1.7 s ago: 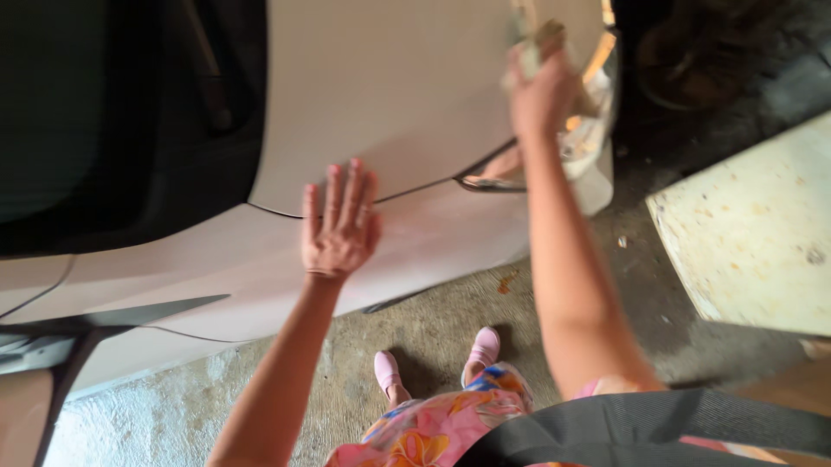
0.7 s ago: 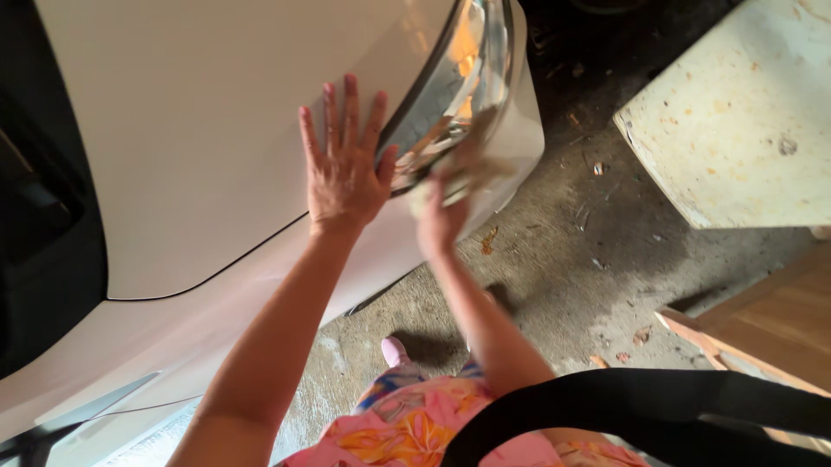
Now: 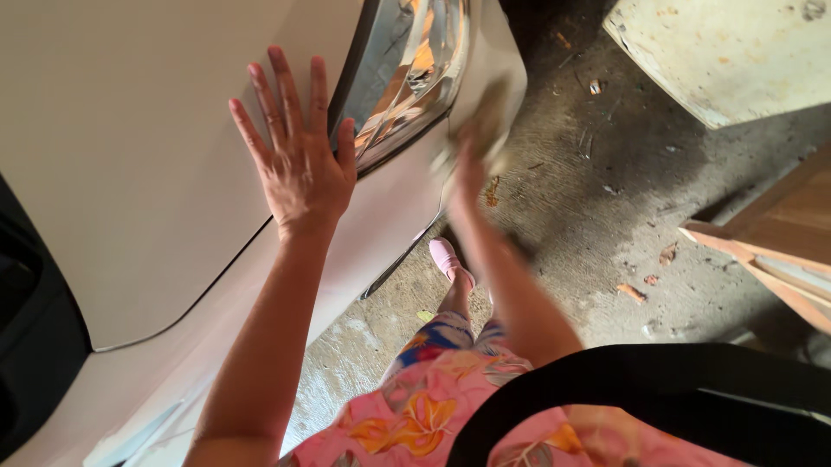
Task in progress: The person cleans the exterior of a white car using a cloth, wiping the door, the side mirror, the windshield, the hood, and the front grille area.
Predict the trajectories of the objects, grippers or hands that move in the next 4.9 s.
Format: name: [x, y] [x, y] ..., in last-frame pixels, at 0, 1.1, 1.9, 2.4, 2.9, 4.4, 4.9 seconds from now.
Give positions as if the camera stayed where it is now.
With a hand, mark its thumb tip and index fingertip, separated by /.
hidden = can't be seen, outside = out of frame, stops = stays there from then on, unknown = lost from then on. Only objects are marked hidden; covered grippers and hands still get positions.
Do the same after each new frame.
beige cleaning cloth: [473, 136] [469, 192] [500, 178] [500, 127] [466, 77] [471, 54] [542, 97]
left hand: [349, 117]/[313, 57] [397, 135]/[374, 77] [430, 160]/[441, 114] [438, 154]/[450, 108] [437, 159]/[446, 115] [445, 162]/[439, 121] [536, 112]/[537, 69]
right hand: [468, 139]/[455, 146] [465, 161]/[469, 154] [476, 148]/[486, 139] [473, 129]/[510, 98] [454, 63]/[466, 46] [471, 8]/[464, 51] [536, 92]/[528, 104]

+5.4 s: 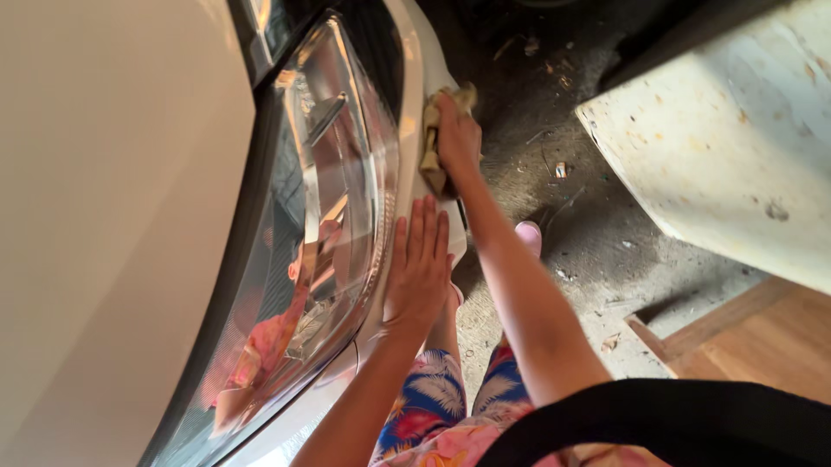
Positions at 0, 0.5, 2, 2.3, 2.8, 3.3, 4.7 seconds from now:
beige cleaning cloth: [440, 130] [452, 53] [479, 76] [448, 43] [342, 236] [208, 104] [120, 4]
left hand: [451, 256]/[440, 212] [461, 253]/[450, 208] [461, 235]/[453, 191] [467, 256]/[470, 221] [274, 342]/[239, 313] [242, 416]/[154, 401] [128, 332]/outside
right hand: [445, 97]/[446, 117] [452, 23]/[438, 53] [483, 58]/[481, 78] [435, 44]/[439, 47] [345, 256]/[332, 200] [167, 122]/[187, 77] [145, 58]/outside

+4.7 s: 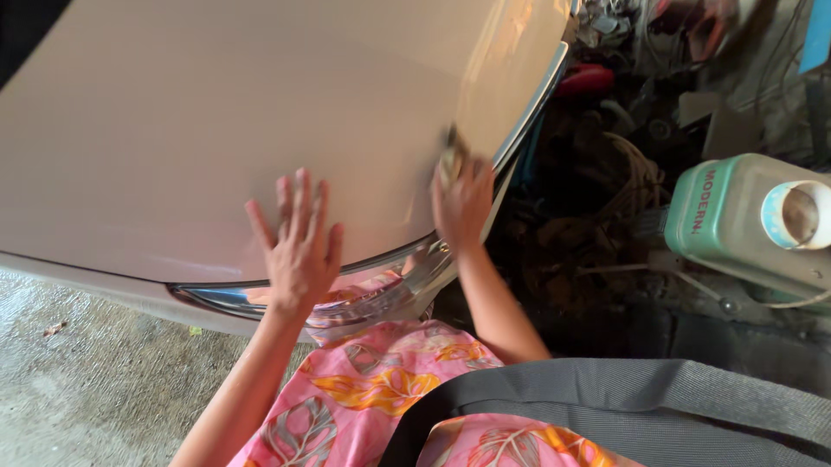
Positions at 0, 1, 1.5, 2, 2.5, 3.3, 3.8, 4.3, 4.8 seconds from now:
beige cleaning cloth: [452, 158] [529, 138] [572, 70] [468, 228] [361, 171] [509, 50] [453, 86] [253, 180] [488, 3]
left hand: [339, 227]/[321, 183] [470, 190]/[476, 143] [476, 187]/[479, 142] [436, 182]/[445, 147] [323, 214]/[319, 176] [387, 229]/[387, 190] [380, 229]/[376, 187] [290, 206]/[275, 163] [315, 206]/[304, 166]
right hand: [438, 171]/[462, 161] [526, 133]/[541, 130] [567, 64]/[595, 61] [465, 188]/[487, 191] [331, 217]/[324, 178] [516, 52]/[531, 20] [456, 96]/[468, 67] [291, 184]/[282, 153] outside

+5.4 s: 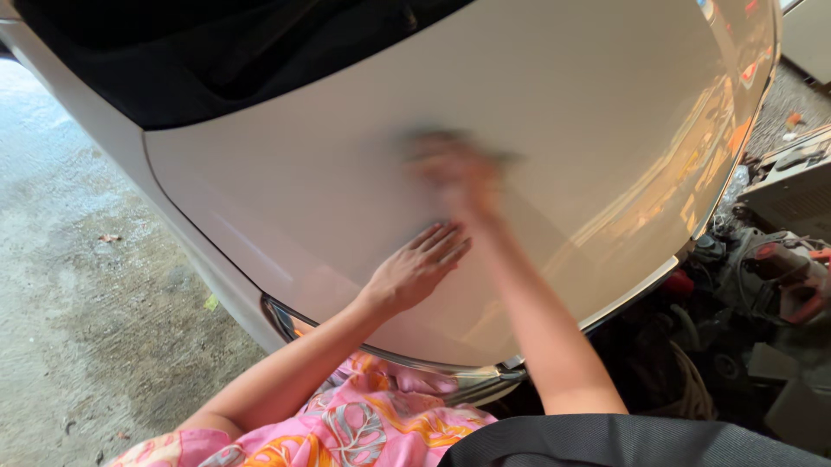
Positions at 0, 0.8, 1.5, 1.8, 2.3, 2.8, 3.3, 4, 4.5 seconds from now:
beige cleaning cloth: [439, 150] [604, 115] [480, 85] [274, 174] [474, 30] [452, 0] outside [553, 11] [674, 235]
left hand: [450, 267]/[468, 237] [484, 188]/[492, 153] [503, 184]/[513, 151] [513, 181]/[519, 148] [514, 169]/[510, 128] [516, 161]/[512, 117] [504, 67]/[500, 28] [497, 44]/[504, 7] [498, 39]/[505, 7]
right hand: [437, 168]/[421, 166] [599, 121]/[600, 110] [464, 94]/[468, 105] [280, 206]/[246, 191] [475, 42]/[469, 36] [456, 10]/outside outside [561, 28]/[560, 2] [676, 235]/[689, 228]

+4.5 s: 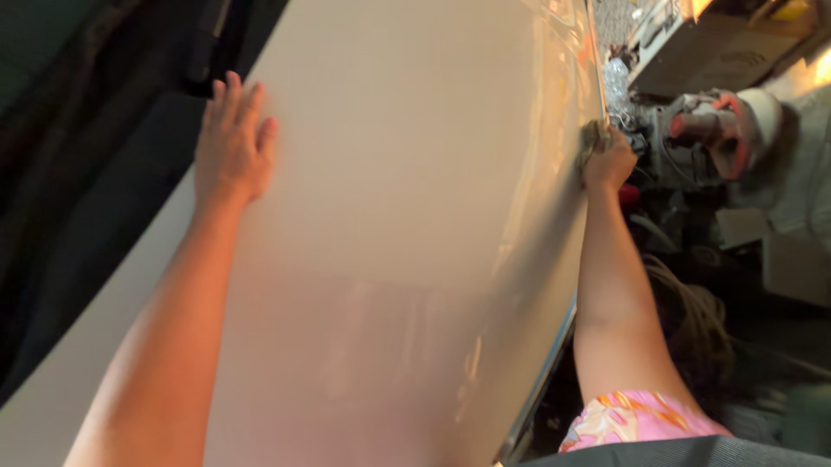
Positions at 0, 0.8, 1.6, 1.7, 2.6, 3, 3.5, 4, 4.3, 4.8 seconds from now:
beige cleaning cloth: [596, 140] [488, 145] [531, 256] [537, 287] [602, 180] [605, 170] [607, 195] [597, 173] [591, 159] [524, 171]
left hand: [273, 119]/[255, 82] [471, 158]/[465, 113] [494, 160]/[485, 119] [493, 162]/[484, 121] [489, 168]/[484, 129] [488, 169]/[484, 129] [487, 168]/[483, 133] [485, 166]/[481, 131] [484, 168]/[480, 131] [483, 153]/[473, 119]
right hand: [598, 140]/[604, 124] [459, 142]/[454, 114] [526, 286]/[526, 256] [531, 302]/[533, 272] [604, 181]/[612, 170] [605, 170]/[609, 167] [602, 192]/[607, 183] [602, 178]/[600, 171] [594, 151]/[596, 149] [512, 178]/[505, 164]

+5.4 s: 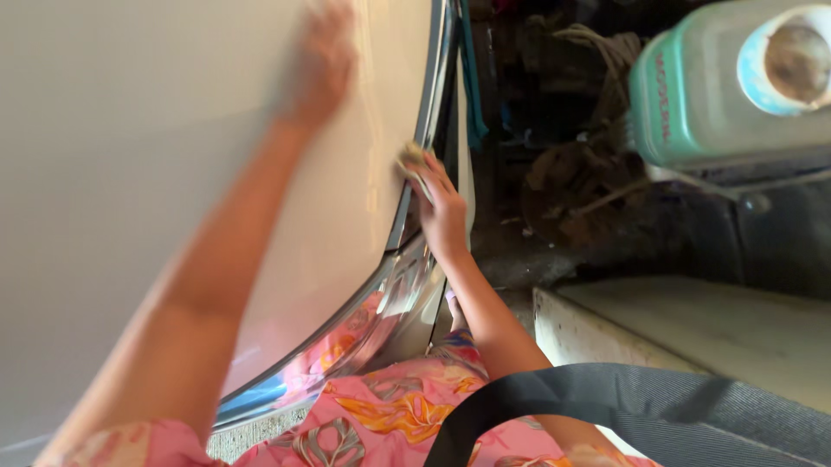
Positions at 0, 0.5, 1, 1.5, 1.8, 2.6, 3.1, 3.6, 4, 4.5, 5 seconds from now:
beige cleaning cloth: [414, 163] [467, 244] [467, 186] [444, 90] [436, 153] [441, 124] [450, 81] [452, 109] [452, 135] [463, 133] [445, 228]
left hand: [346, 55]/[343, 24] [466, 257]/[467, 220] [415, 152]/[418, 119] [422, 141]/[420, 92] [421, 134]/[419, 87] [417, 134]/[417, 84] [419, 147]/[418, 99] [418, 142]/[418, 94] [418, 144]/[419, 94] [421, 141]/[419, 91] [417, 137]/[412, 92]
right hand: [416, 184]/[410, 164] [496, 233]/[481, 225] [486, 175]/[489, 168] [441, 113]/[446, 93] [430, 172]/[438, 155] [431, 133]/[443, 114] [458, 70]/[470, 60] [444, 126]/[447, 115] [453, 136]/[459, 130] [452, 149]/[460, 145] [427, 246]/[441, 241]

